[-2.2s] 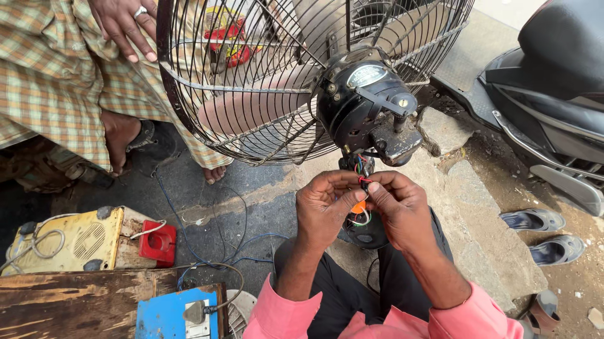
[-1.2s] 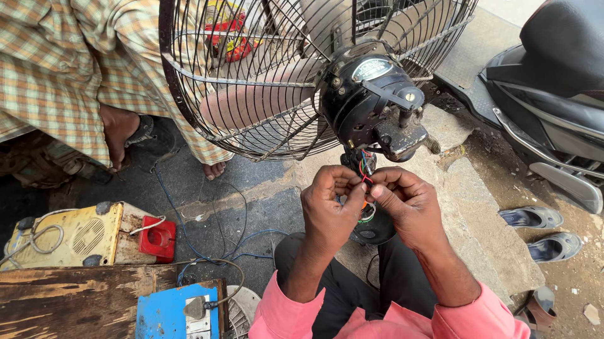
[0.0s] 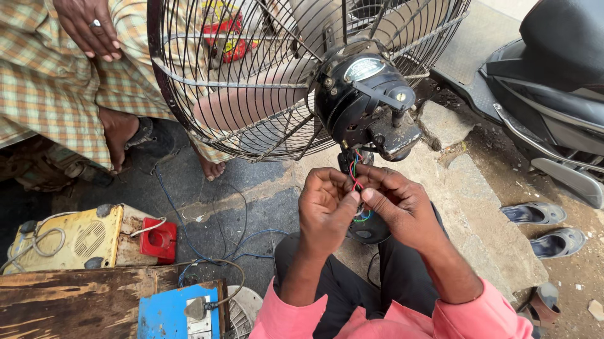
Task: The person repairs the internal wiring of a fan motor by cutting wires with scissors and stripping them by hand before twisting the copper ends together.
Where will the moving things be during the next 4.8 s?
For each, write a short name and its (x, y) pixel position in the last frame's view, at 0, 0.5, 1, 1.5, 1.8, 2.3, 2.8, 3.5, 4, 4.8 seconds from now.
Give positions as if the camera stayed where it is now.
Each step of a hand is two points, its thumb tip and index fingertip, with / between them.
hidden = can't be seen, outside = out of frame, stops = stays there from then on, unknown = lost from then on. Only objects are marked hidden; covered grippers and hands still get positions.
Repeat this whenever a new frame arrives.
white capacitor with orange top: hidden (352, 203) (353, 209) (389, 245) (377, 250) (381, 276) (376, 266) (383, 277) (392, 271) (399, 268)
bundle of coloured motor wires: (355, 173) (353, 175) (356, 175) (360, 182) (362, 187) (354, 184) (357, 186) (353, 182) (342, 171) (341, 177)
left hand: (354, 193)/(343, 177) (344, 195)/(340, 186) (351, 202)/(350, 184) (357, 205)/(355, 196) (362, 214)/(363, 210) (347, 202)/(353, 203) (365, 235)/(359, 230) (350, 200)/(356, 201) (330, 173)/(336, 177) (332, 215)/(330, 205)
right hand: (368, 191)/(361, 171) (358, 204)/(357, 188) (372, 215)/(376, 208) (387, 238)/(381, 227) (376, 247)/(374, 239) (380, 252)/(371, 252) (380, 258)/(373, 245) (374, 263)/(371, 262) (384, 265)/(382, 264) (405, 250)/(399, 245)

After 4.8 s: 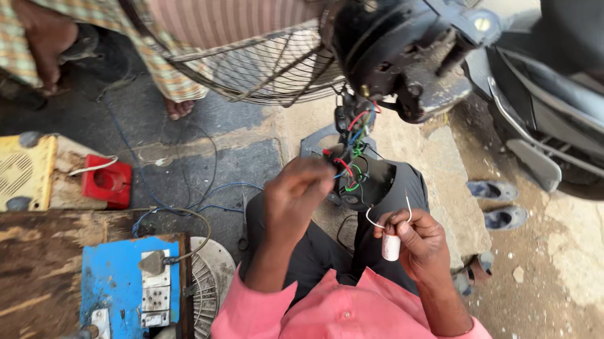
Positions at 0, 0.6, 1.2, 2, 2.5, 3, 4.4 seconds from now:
white capacitor with orange top: (391, 246) (387, 244) (360, 236) (357, 220) (338, 212) (338, 214) hidden
bundle of coloured motor wires: (357, 141) (357, 141) (357, 141) (357, 141) (352, 137) (351, 141) (332, 157)
black plastic switch housing cover: (366, 181) (366, 181) (366, 181) (366, 181) (349, 185) (354, 185) (355, 185)
left hand: (331, 184)/(331, 172) (343, 224)/(338, 212) (336, 210)/(330, 208) (322, 207)/(320, 204) (328, 208)/(324, 204) (329, 210)/(323, 206) (345, 170)/(336, 156)
right hand: (401, 228)/(394, 222) (398, 228)/(390, 223) (379, 233)/(379, 228) (410, 202)/(404, 193) (363, 157)/(359, 140) (365, 162)/(363, 151) (398, 166)/(360, 156)

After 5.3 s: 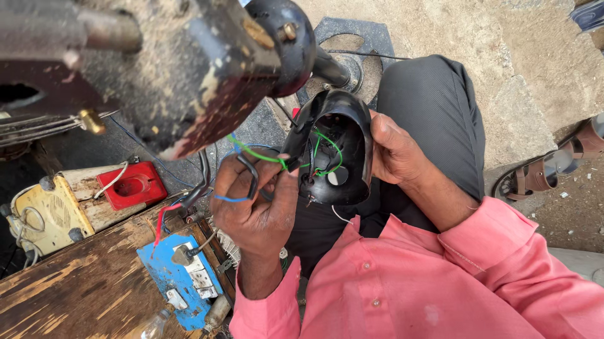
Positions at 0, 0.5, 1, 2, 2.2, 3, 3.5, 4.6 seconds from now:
bundle of coloured motor wires: (242, 168) (248, 146) (256, 130) (272, 139) (279, 133) (292, 122) (280, 131) (283, 127)
black plastic switch housing cover: (332, 151) (341, 147) (341, 150) (319, 181) (319, 183) (327, 180) (310, 190) (320, 177)
left hand: (290, 164)/(281, 164) (297, 159)/(284, 154) (303, 151)/(286, 153) (297, 170)/(281, 169) (295, 169)/(278, 165) (300, 158)/(288, 141) (295, 157)/(279, 149) (291, 159)/(269, 151)
right hand: (382, 122)/(337, 112) (387, 114)/(350, 115) (386, 115)/(342, 114) (337, 172)/(340, 152) (306, 171)/(301, 154) (318, 143)/(316, 135) (296, 165)/(294, 151) (318, 135)/(317, 128)

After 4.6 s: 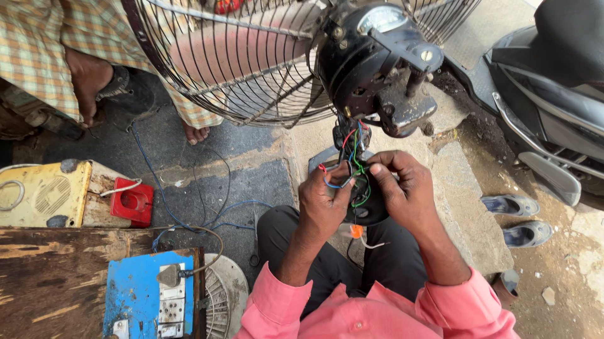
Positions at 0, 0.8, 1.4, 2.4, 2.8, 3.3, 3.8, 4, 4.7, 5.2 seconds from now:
white capacitor with orange top: (352, 231) (356, 231) hidden (355, 245) (363, 229) (349, 227) (340, 228) (341, 228) (345, 226) (358, 237)
left hand: (350, 179)/(342, 167) (353, 227)/(343, 223) (359, 238)/(354, 234) (357, 238)/(355, 230) (344, 237)/(344, 230) (314, 174)/(310, 153) (336, 199)/(339, 191) (344, 203)/(347, 199) (326, 186)/(326, 177) (348, 202)/(354, 190)
right hand: (375, 167)/(373, 164) (378, 184)/(382, 175) (364, 228)/(368, 228) (368, 217)/(382, 233) (366, 221)/(374, 232) (364, 225)/(370, 227) (355, 227)/(360, 220) (353, 234)/(359, 224) (354, 230)/(352, 222) (366, 224)/(363, 224)

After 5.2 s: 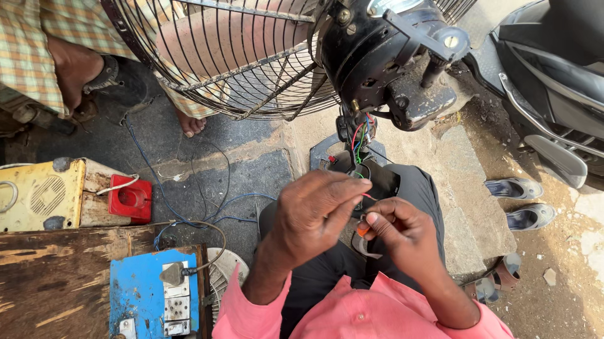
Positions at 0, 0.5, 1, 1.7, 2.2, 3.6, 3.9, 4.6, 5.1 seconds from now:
white capacitor with orange top: (364, 230) (364, 220) (368, 216) (371, 221) hidden hidden hidden hidden hidden
left hand: (355, 196)/(361, 184) (360, 197)/(378, 166) (359, 193)/(377, 169) (369, 204)/(366, 189) (369, 198)/(368, 188) (368, 193)/(366, 187) (369, 192)/(367, 185) (367, 194)/(366, 188) (361, 200)/(363, 196)
right hand: (372, 215)/(368, 215) (373, 202)/(373, 193) (371, 196)/(378, 189) (376, 198)/(380, 199) (378, 197)/(376, 202) (375, 194)/(379, 186) (380, 193)/(380, 194) (373, 202)/(373, 188) (397, 185)/(392, 184)

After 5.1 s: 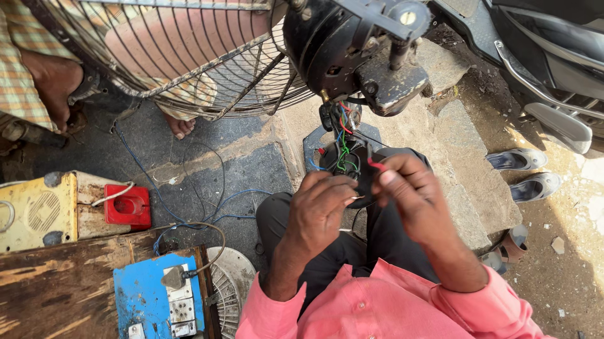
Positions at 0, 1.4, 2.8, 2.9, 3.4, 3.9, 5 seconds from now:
left hand: (348, 194)/(349, 191) (359, 191)/(358, 187) (355, 181)/(356, 173) (356, 180)/(357, 174) (357, 181)/(356, 175) (374, 230)/(366, 217) (341, 183)/(337, 175)
right hand: (384, 176)/(380, 175) (370, 190)/(372, 182) (375, 186)/(380, 169) (367, 186)/(373, 176) (373, 192)/(377, 177) (375, 176)/(376, 184) (351, 186)/(350, 173)

